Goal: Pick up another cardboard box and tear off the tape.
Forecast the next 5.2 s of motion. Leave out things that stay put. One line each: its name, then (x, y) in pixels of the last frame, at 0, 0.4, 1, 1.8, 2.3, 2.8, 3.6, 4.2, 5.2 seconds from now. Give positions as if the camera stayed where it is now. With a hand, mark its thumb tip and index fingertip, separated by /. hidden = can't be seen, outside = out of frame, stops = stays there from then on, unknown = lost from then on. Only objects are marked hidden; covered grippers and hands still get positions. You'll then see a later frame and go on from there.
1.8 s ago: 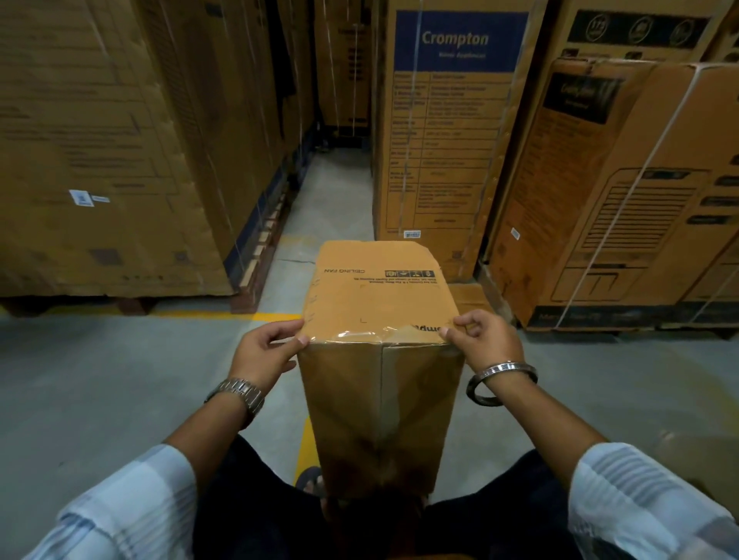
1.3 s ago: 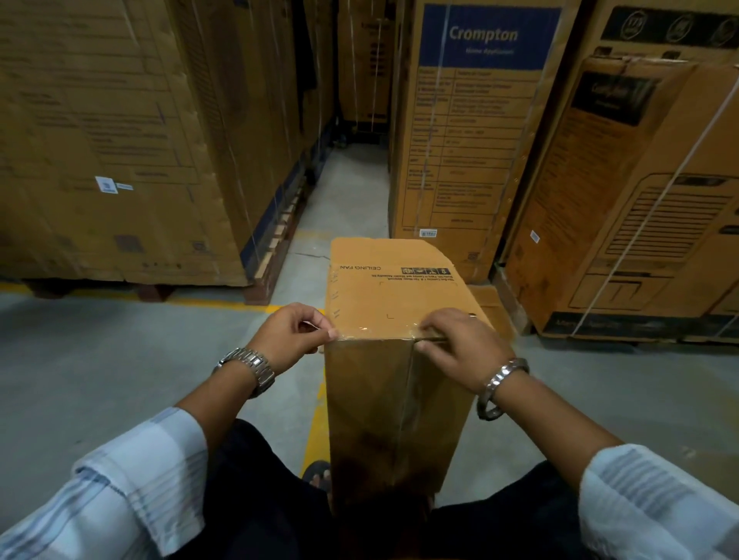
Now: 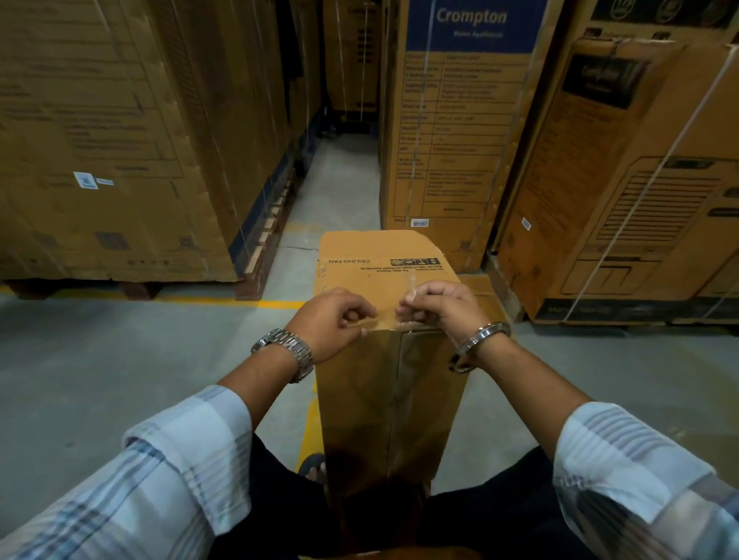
short clear tape strip: (390, 316) (433, 302) (434, 303) (434, 294) (437, 272) (477, 255) (516, 263) (461, 309) (426, 291)
left hand: (367, 328)/(378, 309) (404, 344)/(404, 311) (412, 337)/(404, 313) (425, 335)/(416, 299) (391, 324)/(398, 295) (389, 321)/(402, 294) (427, 305)/(440, 296) (451, 308)/(454, 295) (425, 282)/(421, 286)
right hand: (406, 303)/(405, 307) (431, 296)/(431, 302) (432, 296)/(435, 301) (429, 288)/(429, 291) (430, 269)/(432, 277) (464, 252)/(462, 260) (533, 262)/(525, 269) (472, 294)/(450, 302) (426, 293)/(416, 281)

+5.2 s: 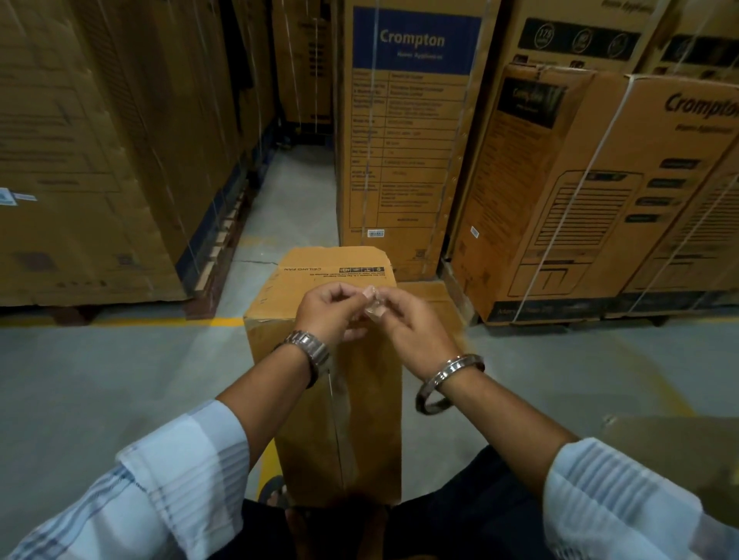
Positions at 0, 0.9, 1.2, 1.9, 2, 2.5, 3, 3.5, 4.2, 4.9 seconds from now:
short clear tape strip: (374, 304) (411, 292) (406, 301) (713, 386) outside outside outside hidden hidden hidden
left hand: (372, 295)/(369, 298) (402, 293)/(407, 303) (406, 296)/(393, 294) (664, 359)/(670, 368) (727, 398)/(729, 409) outside outside outside (430, 289)/(436, 288) (327, 320)/(323, 321)
right hand: (373, 306)/(364, 294) (415, 290)/(411, 301) (431, 303)/(427, 281) (734, 367)/(705, 397) outside outside outside outside (447, 309)/(446, 306) (333, 330)/(338, 308)

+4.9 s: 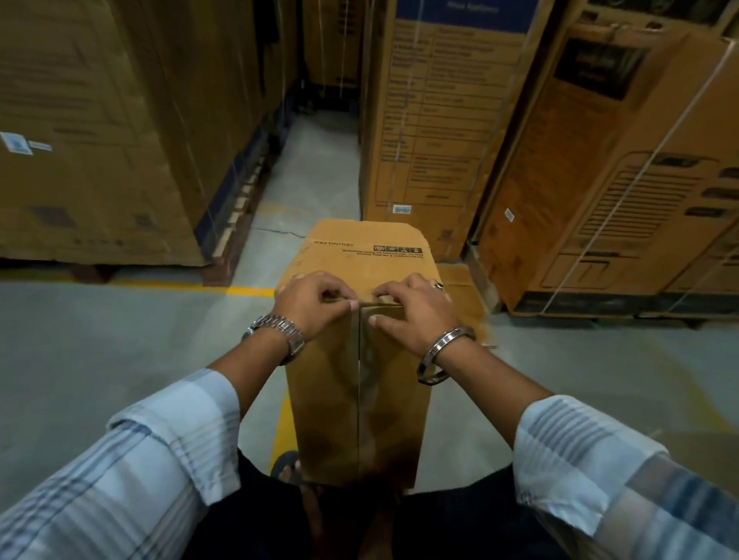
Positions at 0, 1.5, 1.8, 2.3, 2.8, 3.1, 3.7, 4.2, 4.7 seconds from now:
brown ceiling fan cardboard box: (360, 335) (362, 338) (365, 338) (358, 342) (356, 344) (358, 345) (379, 369) (387, 361) (392, 355)
long clear tape strip: (364, 387) (364, 387) (369, 377) (363, 383) (363, 380) (372, 372) (398, 339) (406, 339) (392, 380)
left hand: (363, 303)/(359, 304) (375, 298)/(368, 291) (357, 312)/(359, 311) (345, 308)/(350, 305) (340, 310)/(345, 299) (340, 306)/(342, 291) (388, 365)/(391, 362) (386, 378)/(387, 379) (396, 361)/(399, 362)
right hand: (368, 315)/(373, 291) (377, 313)/(375, 300) (382, 310)/(383, 301) (348, 320)/(358, 305) (371, 343)/(374, 335) (387, 346)/(390, 345) (424, 297)/(421, 299) (432, 297)/(434, 301) (395, 415)/(392, 382)

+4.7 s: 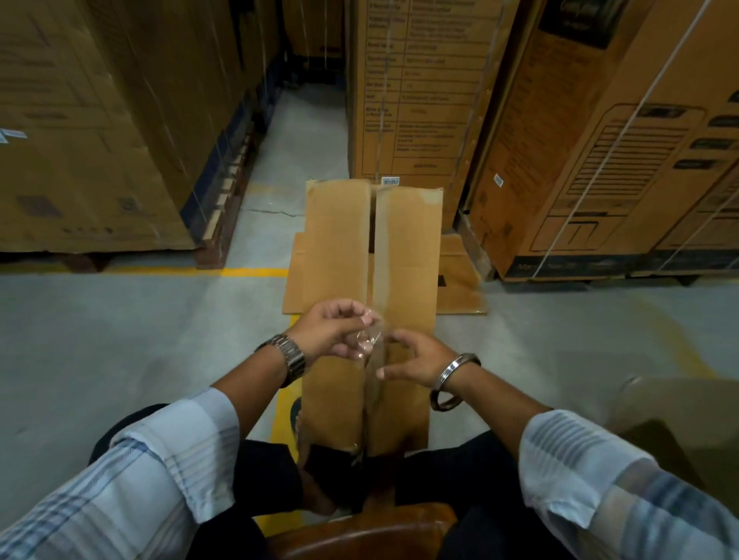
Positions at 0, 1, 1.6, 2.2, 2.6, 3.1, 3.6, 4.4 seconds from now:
brown ceiling fan cardboard box: (369, 318) (374, 269) stops
long clear tape strip: (369, 341) (391, 306) (379, 304) (344, 297) (378, 299) (371, 321) (389, 289) (425, 266)
left hand: (373, 322)/(376, 323) (394, 315)/(379, 315) (372, 283)/(375, 296) (336, 283)/(337, 286) (374, 300)/(371, 310) (378, 290)/(375, 306) (402, 280)/(364, 284) (413, 277)/(407, 274)
right hand: (375, 374)/(374, 344) (394, 304)/(395, 293) (387, 280)/(384, 275) (397, 295)/(400, 291) (397, 283)/(403, 279) (386, 294)/(379, 300) (396, 286)/(399, 284) (425, 270)/(432, 268)

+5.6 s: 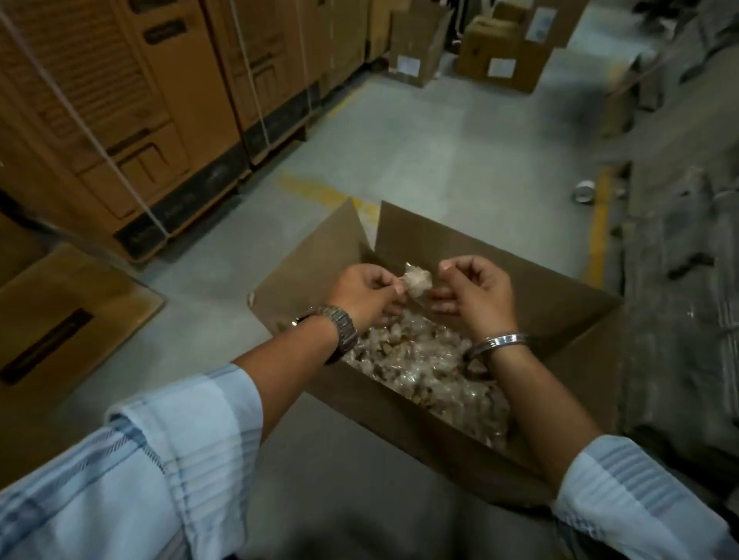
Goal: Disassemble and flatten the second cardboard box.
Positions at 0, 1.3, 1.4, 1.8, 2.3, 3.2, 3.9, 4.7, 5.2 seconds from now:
left hand: (402, 288)/(403, 290) outside outside outside outside unknown
right hand: (441, 267)/(443, 268) outside outside outside outside unknown

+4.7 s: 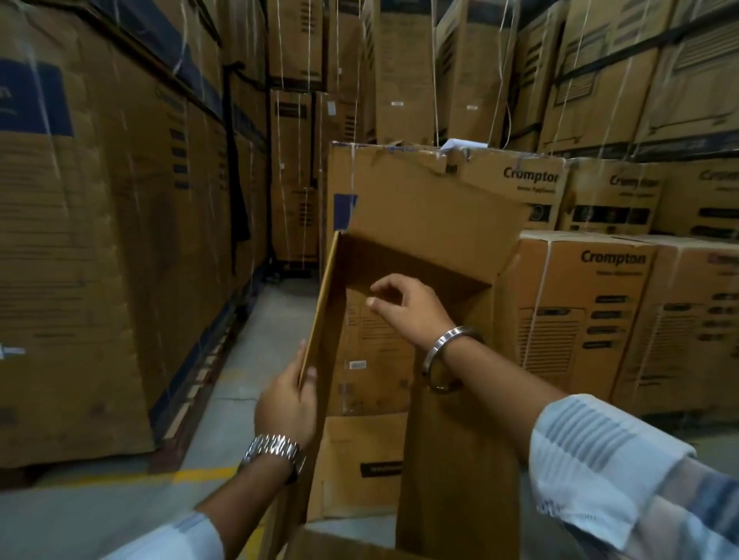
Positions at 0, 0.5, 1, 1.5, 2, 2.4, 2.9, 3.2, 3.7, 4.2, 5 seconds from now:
brown ceiling fan cardboard box: (416, 369) (399, 320) (375, 385) (401, 337) (424, 346) (394, 364) (365, 398) (366, 375) (371, 380) (382, 379) (330, 449)
left hand: (311, 365)/(304, 339) (284, 282)/(273, 258) (267, 296)/(264, 282) (291, 290)/(275, 256) (351, 304)/(309, 262) (337, 359)/(290, 304) (317, 352)/(308, 327) (298, 341)/(287, 321) (332, 329)/(326, 317) (319, 380)/(331, 371) (275, 411)/(297, 393)
right hand: (368, 299)/(370, 287) (321, 403)/(335, 431) (332, 455)/(333, 461) (327, 212)/(336, 215) (384, 175)/(390, 169) (410, 190)/(420, 170) (384, 257)/(387, 255) (427, 287)/(452, 265) (423, 342)/(433, 353) (405, 330)/(391, 335) (394, 404)/(385, 396)

